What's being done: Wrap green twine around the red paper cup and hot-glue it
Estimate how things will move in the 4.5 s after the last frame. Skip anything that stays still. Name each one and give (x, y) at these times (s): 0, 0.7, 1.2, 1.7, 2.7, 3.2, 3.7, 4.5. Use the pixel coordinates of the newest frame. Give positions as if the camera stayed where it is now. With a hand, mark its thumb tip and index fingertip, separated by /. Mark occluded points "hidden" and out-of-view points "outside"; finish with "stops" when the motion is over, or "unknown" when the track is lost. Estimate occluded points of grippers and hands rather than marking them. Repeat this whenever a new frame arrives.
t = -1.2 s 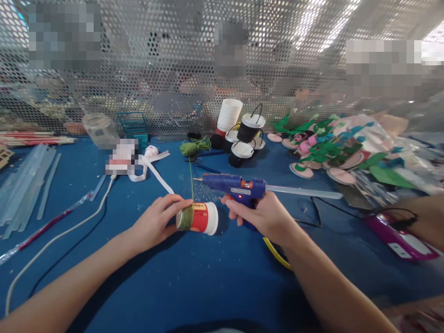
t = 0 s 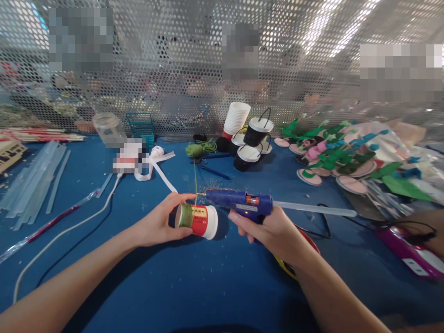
blue hot glue gun: (241, 203) (253, 196) (245, 202) (237, 203) (234, 202) (234, 201) (234, 212) (233, 219)
left hand: (191, 229)/(195, 198) (187, 234)/(196, 201) (188, 235)/(190, 210) (190, 235)/(181, 210) (194, 232)/(190, 204) (191, 226)/(187, 206) (189, 229)/(188, 208) (190, 229)/(186, 211)
right hand: (229, 214)/(232, 221) (234, 206)/(236, 215) (230, 213)/(236, 224) (225, 216)/(223, 217) (217, 213)/(224, 226) (220, 211)/(223, 218) (224, 226)/(229, 232) (242, 228)/(223, 230)

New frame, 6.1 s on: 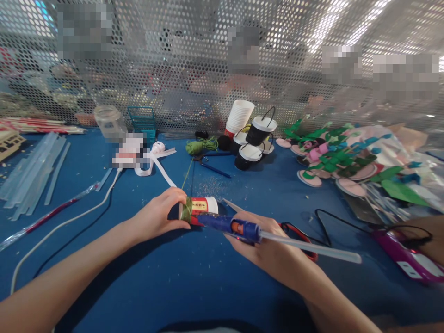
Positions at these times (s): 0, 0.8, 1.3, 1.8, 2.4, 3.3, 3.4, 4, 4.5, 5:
red and white paper cup wrapped with green twine: (198, 210) (199, 219) (199, 219) (200, 218) (199, 217) (200, 215) (200, 214) (200, 213) (201, 211) (204, 219)
blue hot glue gun: (232, 227) (236, 215) (236, 215) (236, 223) (236, 223) (248, 194) (249, 180) (232, 177) (239, 182) (239, 182)
left hand: (189, 224)/(186, 207) (188, 226)/(189, 215) (188, 226)/(188, 215) (192, 230)/(188, 211) (192, 226)/(188, 208) (191, 227)/(189, 209) (190, 226)/(188, 209) (188, 224)/(187, 211) (191, 225)/(188, 203) (196, 230)/(190, 206)
right hand: (229, 233)/(237, 238) (232, 223)/(230, 224) (232, 223)/(229, 223) (231, 232)/(239, 235) (233, 233)/(235, 233) (236, 207)/(239, 207) (239, 194)/(242, 194) (219, 177)/(227, 190) (189, 175)/(193, 184) (199, 168)/(202, 180)

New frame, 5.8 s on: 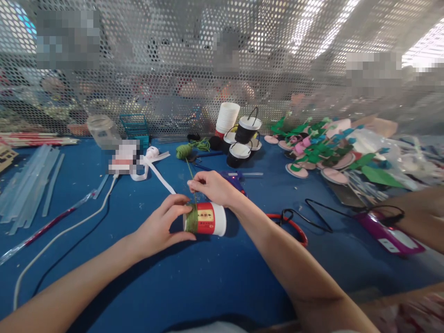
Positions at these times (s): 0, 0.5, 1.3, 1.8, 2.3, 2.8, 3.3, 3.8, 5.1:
red and white paper cup wrapped with green twine: (205, 219) (202, 218) (198, 219) (198, 219) (197, 210) (205, 220) (200, 224) (198, 230) (199, 231)
ball of green twine: (184, 152) (182, 152) (156, 144) (164, 149) stops
left hand: (194, 237)/(193, 211) (193, 236)/(192, 215) (191, 239)/(189, 215) (192, 240)/(189, 215) (188, 228)/(181, 202) (194, 243)/(198, 200) (192, 238)/(196, 205) (189, 246)/(197, 210) (192, 246)/(195, 216)
right hand: (187, 182)/(193, 192) (184, 184)/(189, 192) (189, 80)/(184, 85) (177, 109)/(182, 116) (200, 189)/(200, 183) (210, 210)/(207, 206) (204, 224)/(206, 211) (204, 237)/(204, 216) (204, 220)/(203, 213)

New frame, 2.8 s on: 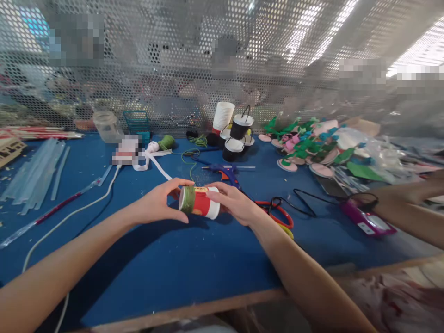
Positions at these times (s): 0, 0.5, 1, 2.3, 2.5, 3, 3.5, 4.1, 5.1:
red and white paper cup wrapped with green twine: (200, 202) (196, 207) (194, 212) (195, 212) (195, 212) (197, 211) (195, 207) (193, 209) (194, 212)
blue hot glue gun: (225, 172) (225, 172) (225, 172) (225, 172) (225, 172) (225, 172) (227, 159) (230, 189) (225, 198)
left hand: (189, 220)/(193, 185) (188, 218)/(192, 190) (185, 227)/(192, 194) (188, 226)/(191, 200) (188, 225)/(189, 202) (186, 223)/(190, 200) (186, 221)/(186, 203) stops
right hand: (204, 192)/(202, 191) (199, 205)/(201, 196) (199, 218)/(199, 200) (199, 203)/(198, 198) (198, 203)/(198, 199) (227, 169)/(234, 173) (226, 176)/(230, 176) (220, 204)/(230, 210) (222, 210)/(229, 218)

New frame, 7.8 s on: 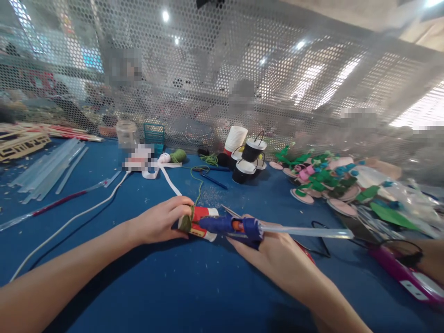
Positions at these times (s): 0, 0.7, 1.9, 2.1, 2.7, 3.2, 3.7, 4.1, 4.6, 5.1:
red and white paper cup wrapped with green twine: (197, 224) (203, 227) (201, 227) (200, 228) (203, 227) (203, 226) (199, 222) (199, 218) (202, 221) (207, 229)
blue hot glue gun: (233, 227) (237, 214) (239, 222) (239, 223) (238, 214) (238, 215) (234, 222) (246, 203) (235, 185) (240, 196)
left hand: (187, 233)/(192, 218) (191, 230)/(196, 223) (189, 232)/(195, 220) (189, 231)/(195, 219) (190, 229)/(195, 222) (190, 230)/(195, 222) (188, 230)/(191, 218) (186, 228)/(190, 215) (187, 228)/(192, 219) (193, 230)/(195, 227)
right hand: (234, 232)/(227, 226) (234, 223)/(244, 240) (237, 230)/(249, 247) (237, 232)/(252, 250) (233, 223)/(244, 239) (234, 224)/(244, 240) (234, 233)/(246, 247) (237, 215)/(243, 215) (234, 188)/(239, 198) (196, 194)/(195, 214)

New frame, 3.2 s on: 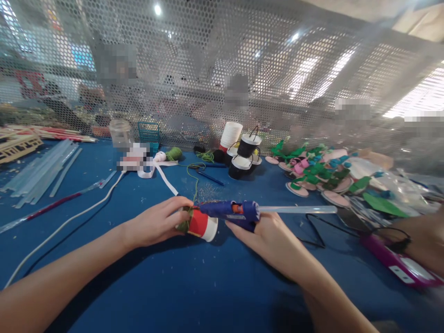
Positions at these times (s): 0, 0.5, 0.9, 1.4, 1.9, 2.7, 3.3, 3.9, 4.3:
red and white paper cup wrapped with green twine: (198, 224) (194, 220) (195, 216) (198, 219) (202, 226) (205, 229) (210, 236) (209, 235) (198, 213)
blue hot glue gun: (232, 211) (228, 218) (240, 199) (230, 182) (234, 192) stops
left hand: (186, 228)/(191, 220) (184, 228)/(186, 216) (182, 227)/(186, 213) (183, 226)/(188, 217) (189, 228)/(190, 225) (193, 246)/(197, 216) (193, 246)/(203, 231) (194, 244)/(203, 234) (189, 229)/(189, 201)
right hand: (229, 221)/(239, 235) (229, 229)/(241, 242) (231, 212)/(238, 211) (229, 184)/(234, 194) (190, 192)/(191, 212) (209, 184)/(208, 191) (199, 195)/(201, 204) (194, 203)/(197, 212) (207, 184)/(206, 193)

